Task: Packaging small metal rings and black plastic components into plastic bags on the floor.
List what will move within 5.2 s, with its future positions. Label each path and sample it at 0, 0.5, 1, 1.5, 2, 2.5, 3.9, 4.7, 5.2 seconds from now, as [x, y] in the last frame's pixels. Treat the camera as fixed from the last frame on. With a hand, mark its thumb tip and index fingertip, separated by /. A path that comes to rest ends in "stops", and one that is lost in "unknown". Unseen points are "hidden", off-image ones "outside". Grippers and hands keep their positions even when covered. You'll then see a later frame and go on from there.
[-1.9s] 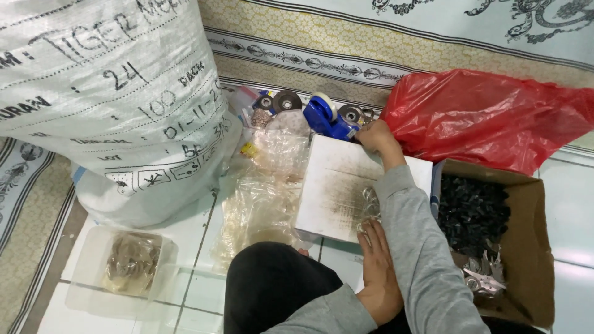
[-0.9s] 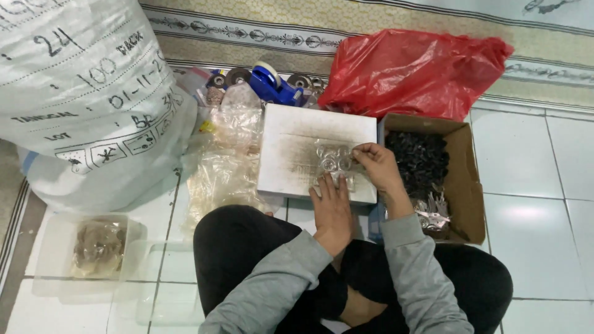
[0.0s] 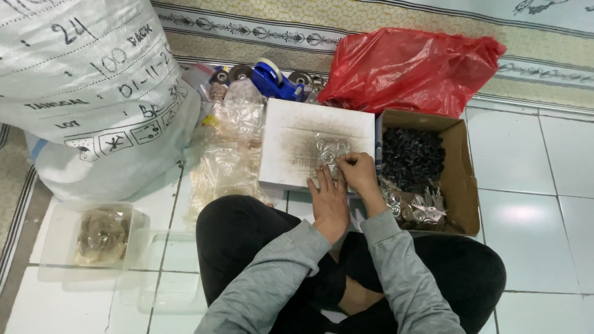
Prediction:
clear bag filled with metal rings: [332, 156] [332, 155] [335, 156] [332, 151] [330, 154] [331, 152] [166, 176] [92, 233] [109, 229]
left hand: [341, 194]/[339, 173] [345, 202]/[338, 176] [336, 180]/[335, 170] [318, 149]/[320, 146] [308, 158]/[299, 140] [320, 154]/[304, 147] [138, 208]/[118, 201] [109, 250]/[101, 245] [155, 220]/[155, 204]
right hand: [337, 161]/[339, 159] [336, 163]/[338, 159] [353, 155]/[365, 143] [341, 164]/[343, 154] [354, 152]/[364, 133] [355, 159]/[364, 150] [167, 172]/[164, 153] [118, 244]/[106, 241] [191, 215]/[177, 208]

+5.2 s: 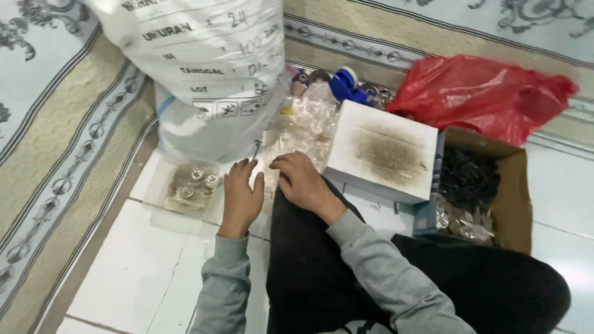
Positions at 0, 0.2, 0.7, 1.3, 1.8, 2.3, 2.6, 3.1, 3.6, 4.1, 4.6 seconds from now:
small stack of silver metal rings: hidden hidden hidden hidden hidden [438, 185] [396, 159] [395, 151] stops
left hand: [260, 171]/[257, 161] [355, 182]/[356, 169] [404, 187]/[404, 182] [421, 185]/[421, 181] [424, 185]/[424, 182] [444, 180]/[443, 177] [400, 152]/[397, 150] [404, 143]/[396, 135] [473, 225]/[473, 227] [468, 232]/[468, 231] [489, 211]/[488, 207]
right hand: [281, 176]/[271, 169] [350, 186]/[344, 180] [474, 223]/[477, 218] [459, 222]/[455, 213] [471, 223]/[470, 218] [447, 184]/[450, 181] [401, 155]/[402, 151] [444, 165]/[444, 154] [482, 246]/[482, 239] [476, 240]/[477, 239] [495, 211]/[492, 210]

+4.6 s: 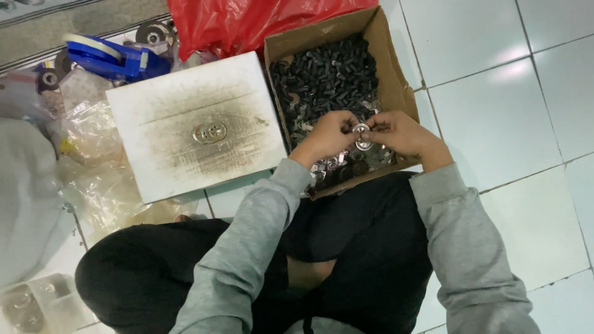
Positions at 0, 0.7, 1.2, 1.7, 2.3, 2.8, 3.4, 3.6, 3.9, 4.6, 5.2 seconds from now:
pair of silver metal rings: [363, 136] [222, 130] stops
slotted silver metal ring: hidden hidden hidden hidden hidden hidden hidden [343, 148] [272, 139] [189, 127] [187, 122]
silver metal ring: hidden hidden hidden hidden hidden hidden [371, 148] [368, 139] [319, 133] [226, 109] [213, 108]
left hand: [358, 136]/[358, 128] [211, 136]/[208, 127] [191, 138]/[180, 125] [316, 156]/[324, 147] [330, 152]/[332, 156] [337, 152]/[337, 159] [345, 160]/[346, 162] [344, 149]/[345, 140] [270, 147]/[273, 131] [180, 142]/[183, 121] [174, 137]/[175, 112]
right hand: [360, 137]/[362, 131] [222, 129]/[218, 121] [251, 114]/[237, 101] [356, 152]/[354, 141] [355, 165]/[359, 155] [362, 155]/[364, 151] [371, 142]/[373, 138] [372, 132]/[372, 132] [322, 123]/[321, 126] [216, 115]/[214, 112] [217, 118]/[205, 109]

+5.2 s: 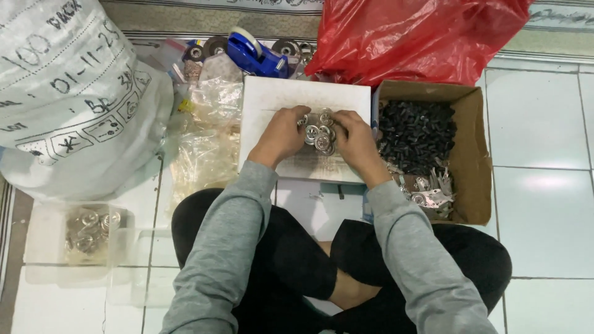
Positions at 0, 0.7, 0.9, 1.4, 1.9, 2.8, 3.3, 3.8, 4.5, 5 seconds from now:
slotted silver metal ring: hidden hidden hidden hidden hidden [423, 156] [386, 154] [393, 154] [342, 145] [302, 125]
silver metal ring: hidden hidden hidden hidden hidden hidden hidden [416, 190] [360, 144] [320, 122]
left hand: [299, 127]/[306, 109] [344, 146]/[352, 125] [393, 182]/[402, 175] [420, 186]/[418, 193] [422, 195]/[423, 196] [421, 160]/[421, 148] [390, 158]/[389, 156] [395, 157]/[396, 155] [345, 149]/[346, 141] [303, 142]/[297, 127]
right hand: [336, 125]/[328, 115] [415, 160]/[415, 146] [445, 194]/[444, 184] [443, 214]/[440, 209] [458, 194]/[455, 188] [426, 173]/[418, 168] [409, 200]/[407, 192] [416, 195]/[416, 194] [355, 140]/[354, 141] [328, 125]/[329, 115]

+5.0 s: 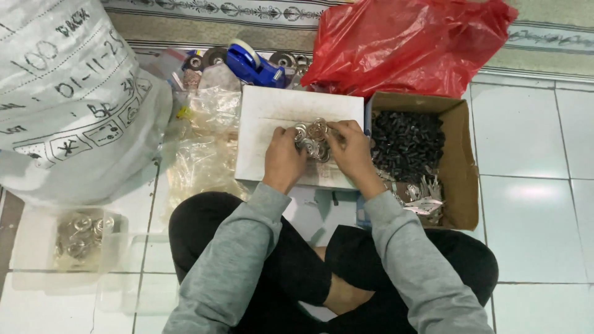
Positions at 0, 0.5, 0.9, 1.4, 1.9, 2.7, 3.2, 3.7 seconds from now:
empty clear plastic bag: hidden hidden hidden [196, 172] [196, 162] [148, 198] [64, 290] [282, 237]
left hand: [301, 149]/[296, 134] [301, 147]/[297, 130] [325, 156]/[304, 124] [310, 153]/[286, 124] [200, 183]/[192, 183] [122, 195]/[129, 189] [18, 241]/[63, 228] [198, 199]/[207, 205]
right hand: [325, 133]/[326, 124] [308, 166]/[313, 129] [307, 177]/[312, 131] [304, 194]/[329, 146] [295, 201]/[329, 156] [305, 202]/[344, 159] [295, 224]/[292, 207] [331, 244]/[323, 220]

